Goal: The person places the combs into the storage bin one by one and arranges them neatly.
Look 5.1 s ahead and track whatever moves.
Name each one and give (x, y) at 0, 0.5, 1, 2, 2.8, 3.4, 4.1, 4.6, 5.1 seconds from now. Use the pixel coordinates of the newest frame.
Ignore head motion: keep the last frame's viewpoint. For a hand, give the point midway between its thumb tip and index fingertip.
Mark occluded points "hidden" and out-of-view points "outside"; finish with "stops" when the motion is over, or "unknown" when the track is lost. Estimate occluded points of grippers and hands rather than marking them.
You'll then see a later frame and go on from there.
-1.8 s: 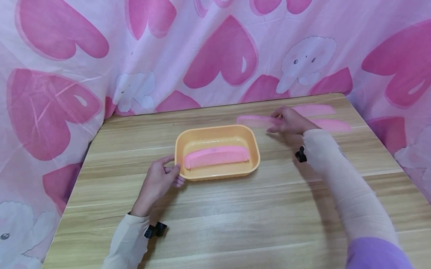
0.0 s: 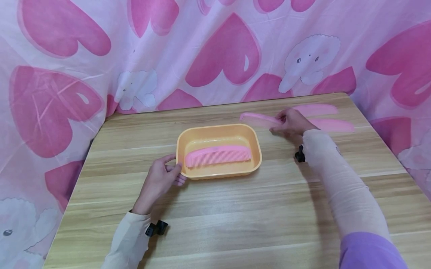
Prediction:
pink plastic comb: (266, 120) (268, 117) (266, 113) (223, 132) (217, 152) stops
right hand: (275, 125) (277, 123) (276, 118) (238, 134) (226, 152) (225, 154) (237, 141) (273, 127) (309, 128)

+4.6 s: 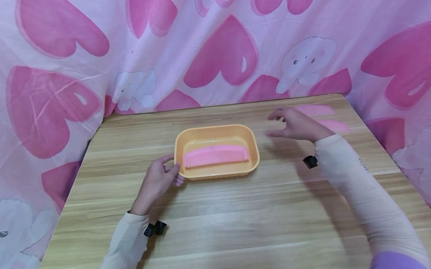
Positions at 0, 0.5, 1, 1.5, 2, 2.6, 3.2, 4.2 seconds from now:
pink plastic comb: (327, 126) (327, 126) (327, 126) (320, 126) (316, 127) (307, 130) (299, 132) (283, 128)
right hand: (270, 128) (306, 129) (324, 127) (326, 126) (322, 128) (315, 132) (306, 135) (290, 132)

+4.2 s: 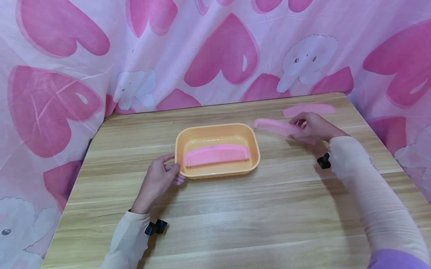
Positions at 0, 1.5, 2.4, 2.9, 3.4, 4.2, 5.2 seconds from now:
pink plastic comb: (283, 128) (239, 127) (220, 145) (216, 153) stops
right hand: (291, 131) (249, 130) (227, 147) (223, 153) (224, 151) (265, 128) (303, 116)

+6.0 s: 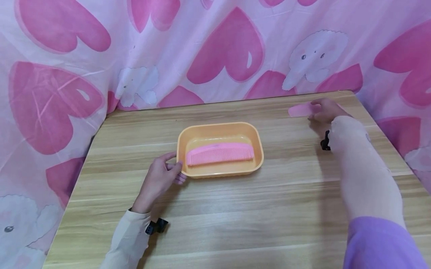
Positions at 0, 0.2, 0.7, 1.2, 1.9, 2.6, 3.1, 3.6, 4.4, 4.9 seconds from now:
pink plastic comb: (312, 109) (312, 109) (311, 109) (307, 113) (301, 119) (296, 123) (294, 125) (292, 127) (284, 121) (251, 125)
right hand: (312, 110) (312, 110) (311, 111) (310, 114) (305, 119) (300, 125) (299, 128) (297, 129) (290, 123) (263, 126)

